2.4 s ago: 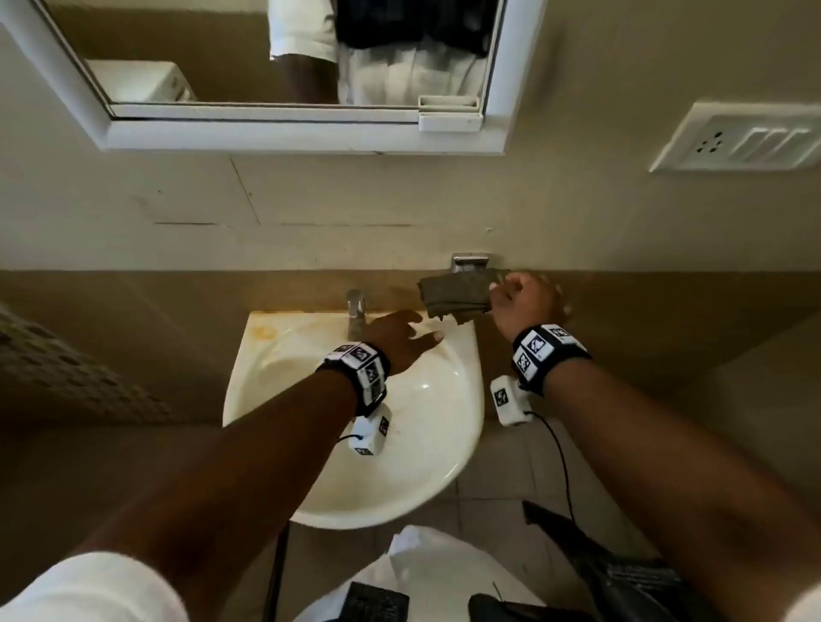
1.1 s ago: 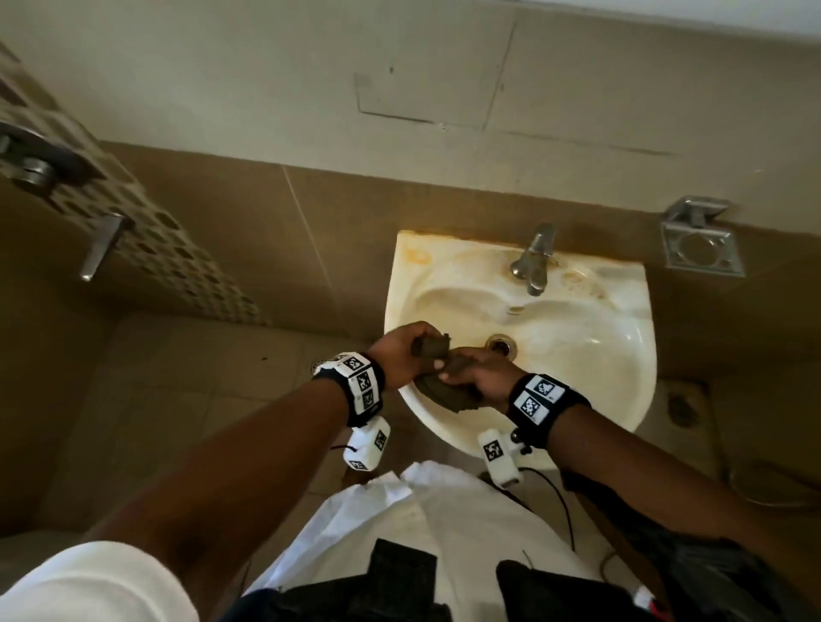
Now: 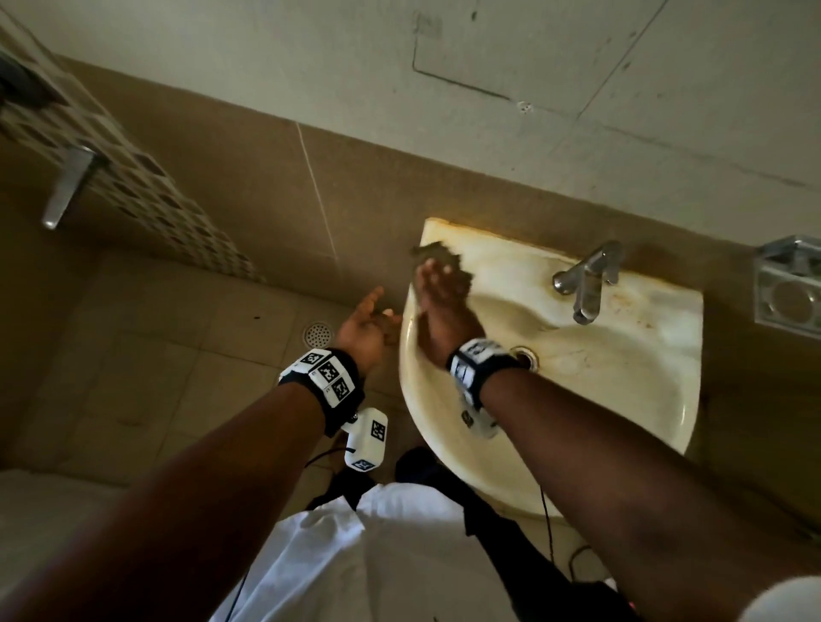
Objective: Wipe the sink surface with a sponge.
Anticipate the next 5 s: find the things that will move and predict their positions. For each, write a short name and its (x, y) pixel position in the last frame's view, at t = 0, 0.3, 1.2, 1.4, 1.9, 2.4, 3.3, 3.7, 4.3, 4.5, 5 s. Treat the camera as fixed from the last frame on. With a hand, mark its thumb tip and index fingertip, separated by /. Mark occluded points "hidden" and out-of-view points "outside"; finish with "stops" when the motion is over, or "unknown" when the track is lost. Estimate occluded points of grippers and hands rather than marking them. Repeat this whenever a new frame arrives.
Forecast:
dark green scouring pad: (440, 265) (446, 235) (422, 359) (422, 310) (410, 372) (463, 442) (502, 457) (559, 430) (558, 416) (439, 371) (569, 403)
left hand: (387, 315)/(381, 294) (373, 284)/(373, 286) (352, 303)/(377, 315) (366, 312)/(393, 327) (362, 325)/(386, 339) (399, 369)/(411, 377) (433, 385)/(403, 337) (403, 361)/(404, 320) (405, 366)/(412, 320) (397, 360)/(414, 317) (399, 360)/(413, 316)
right hand: (423, 312)/(423, 268) (434, 268)/(437, 230) (426, 394)/(415, 353) (419, 348)/(411, 306) (401, 435)/(403, 374) (454, 518)/(455, 440) (460, 482)/(469, 427) (513, 444)/(529, 427) (508, 417)/(537, 431) (409, 371)/(412, 372) (522, 427)/(549, 415)

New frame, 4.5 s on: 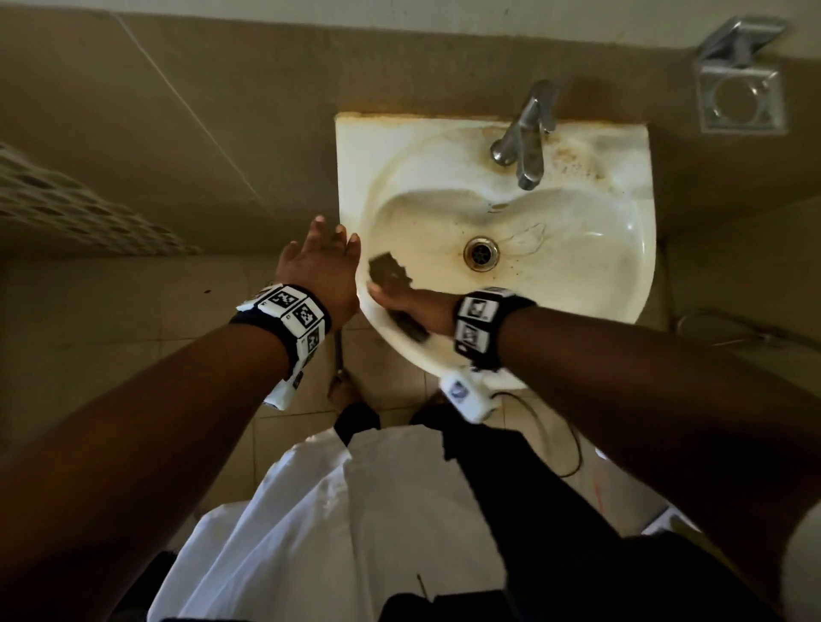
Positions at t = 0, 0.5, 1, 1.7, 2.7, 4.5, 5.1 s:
dark green scouring pad: (394, 282) (534, 279) (463, 246) (571, 249) (417, 285) (313, 181) (349, 291)
left hand: (347, 283)/(353, 233) (349, 283)/(351, 233) (351, 283)/(350, 232) (356, 285)/(350, 232) (352, 286)/(351, 233) (323, 217)/(323, 176) (306, 203)/(304, 210)
right hand: (361, 290)/(368, 292) (493, 314)/(518, 297) (427, 263)/(448, 234) (523, 296)/(549, 236) (407, 332)/(416, 274) (335, 200)/(316, 184) (377, 320)/(347, 304)

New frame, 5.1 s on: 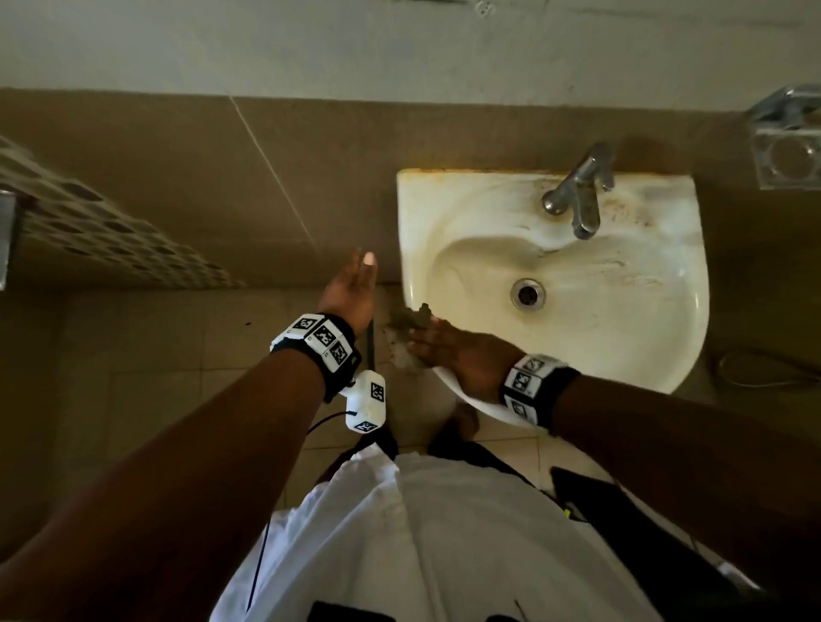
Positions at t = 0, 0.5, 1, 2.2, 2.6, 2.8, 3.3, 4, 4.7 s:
dark green scouring pad: (410, 333) (472, 372) (548, 403) (455, 299) (519, 293) (452, 295) (591, 270) (524, 317) (608, 360)
left hand: (376, 252)/(368, 256) (482, 366)/(459, 317) (538, 397)/(509, 341) (478, 386)/(447, 281) (483, 395)/(450, 282) (485, 392)/(451, 281) (486, 396)/(454, 283) (489, 395)/(453, 283) (482, 398)/(456, 286)
right hand: (438, 362)/(408, 346) (488, 411)/(461, 355) (538, 486)/(528, 400) (456, 336)/(454, 335) (485, 311)/(509, 300) (463, 341)/(457, 304) (577, 329)/(563, 269) (554, 360)/(525, 316) (579, 389)/(573, 354)

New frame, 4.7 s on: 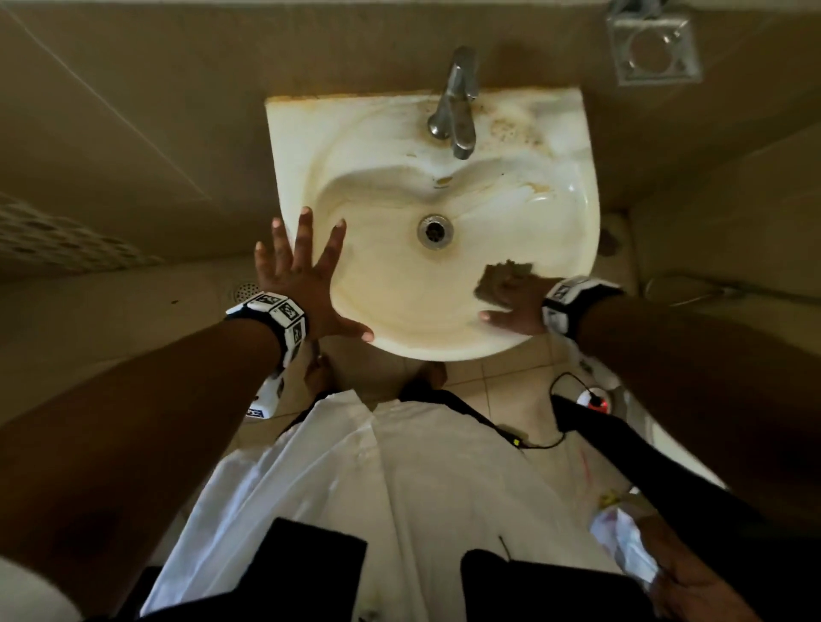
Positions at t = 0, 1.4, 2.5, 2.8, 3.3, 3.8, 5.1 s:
dark green scouring pad: (504, 283) (477, 123) (541, 150) (541, 190) (451, 313) (493, 276) (390, 218)
left hand: (374, 334)/(336, 221) (494, 363)/(459, 273) (351, 247)/(290, 208) (351, 246)/(289, 204) (345, 241)/(289, 205) stops
right hand: (477, 315)/(475, 284) (493, 168)/(466, 130) (564, 184)/(532, 163) (569, 193)/(535, 196) (470, 337)/(443, 313) (499, 293)/(490, 289) (382, 206)/(385, 210)

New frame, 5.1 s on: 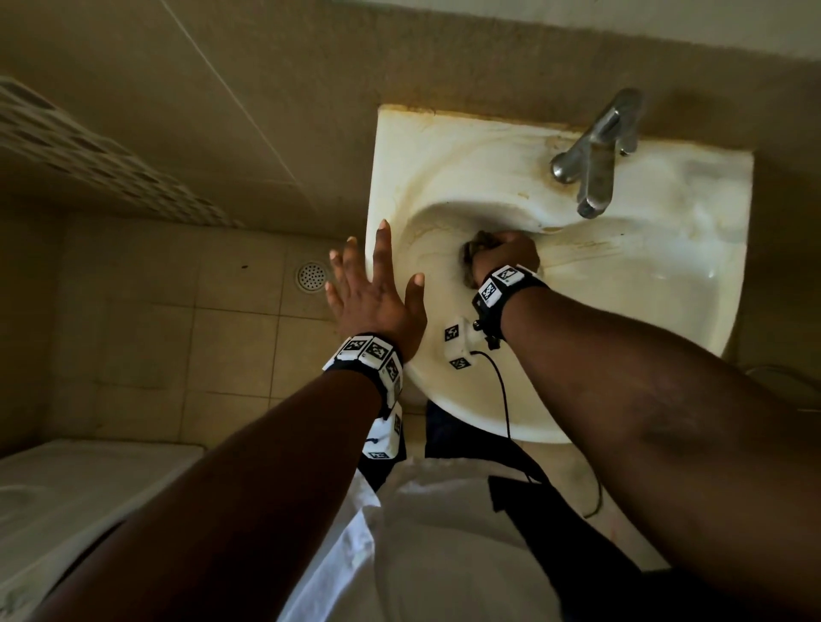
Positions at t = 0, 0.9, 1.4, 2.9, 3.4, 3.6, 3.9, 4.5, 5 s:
dark green scouring pad: (477, 255) (448, 276) (484, 354) (370, 299) (403, 340) (491, 406) (448, 388) (638, 377) (586, 329)
left hand: (419, 275)/(379, 226) (376, 233)/(351, 198) (343, 223)/(324, 190) (318, 238)/(321, 219) (356, 304)/(383, 298) (381, 338)/(387, 322) (422, 359)/(387, 340) (514, 395)/(467, 340) (456, 315)/(426, 251)
right hand: (472, 240)/(474, 244) (441, 269)/(446, 265) (469, 352)/(483, 333) (373, 333)/(366, 333) (405, 375)/(389, 351) (504, 439)/(494, 433) (455, 419)/(435, 391) (645, 387)/(651, 382) (591, 342)/(591, 332)

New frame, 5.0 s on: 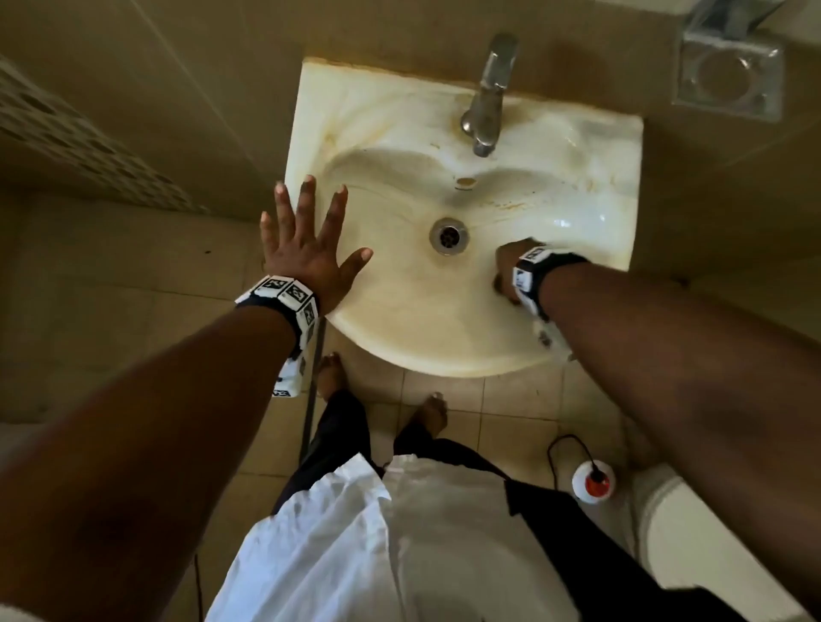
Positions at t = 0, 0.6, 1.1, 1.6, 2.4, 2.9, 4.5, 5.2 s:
dark green scouring pad: (502, 280) (374, 196) (612, 184) (523, 114) (435, 137) (391, 134) (285, 152) (343, 203)
left hand: (369, 251)/(339, 188) (350, 228)/(334, 174) (352, 227)/(336, 173) (354, 230)/(338, 173) (355, 232)/(338, 175) (359, 235)/(324, 166) (222, 167)/(213, 186) (234, 177)/(216, 174)
right hand: (505, 291)/(507, 283) (378, 215)/(371, 196) (590, 204)/(594, 194) (498, 135)/(506, 101) (405, 157)/(419, 120) (381, 153)/(378, 128) (285, 195)/(277, 186) (343, 200)/(339, 187)

